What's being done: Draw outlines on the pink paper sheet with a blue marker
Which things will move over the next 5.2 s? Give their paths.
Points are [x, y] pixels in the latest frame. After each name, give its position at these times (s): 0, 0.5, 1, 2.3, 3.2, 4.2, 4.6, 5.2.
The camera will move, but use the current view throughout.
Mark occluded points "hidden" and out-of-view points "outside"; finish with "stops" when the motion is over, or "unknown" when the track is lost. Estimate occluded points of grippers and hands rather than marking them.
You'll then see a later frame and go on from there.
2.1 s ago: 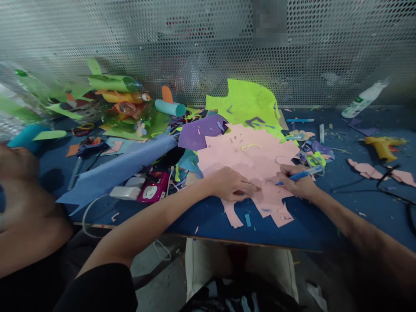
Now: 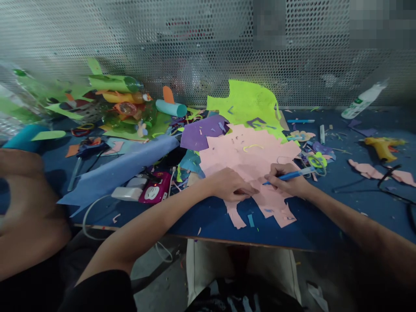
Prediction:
blue marker pen: [290, 176] [287, 176] [290, 176] [288, 174] hidden hidden [294, 147] [271, 157]

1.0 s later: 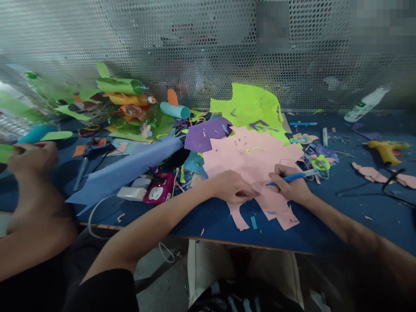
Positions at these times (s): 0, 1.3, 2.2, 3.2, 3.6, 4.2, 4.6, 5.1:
blue marker pen: [292, 178] [291, 176] hidden hidden [297, 149] [274, 159] [278, 172] [304, 168]

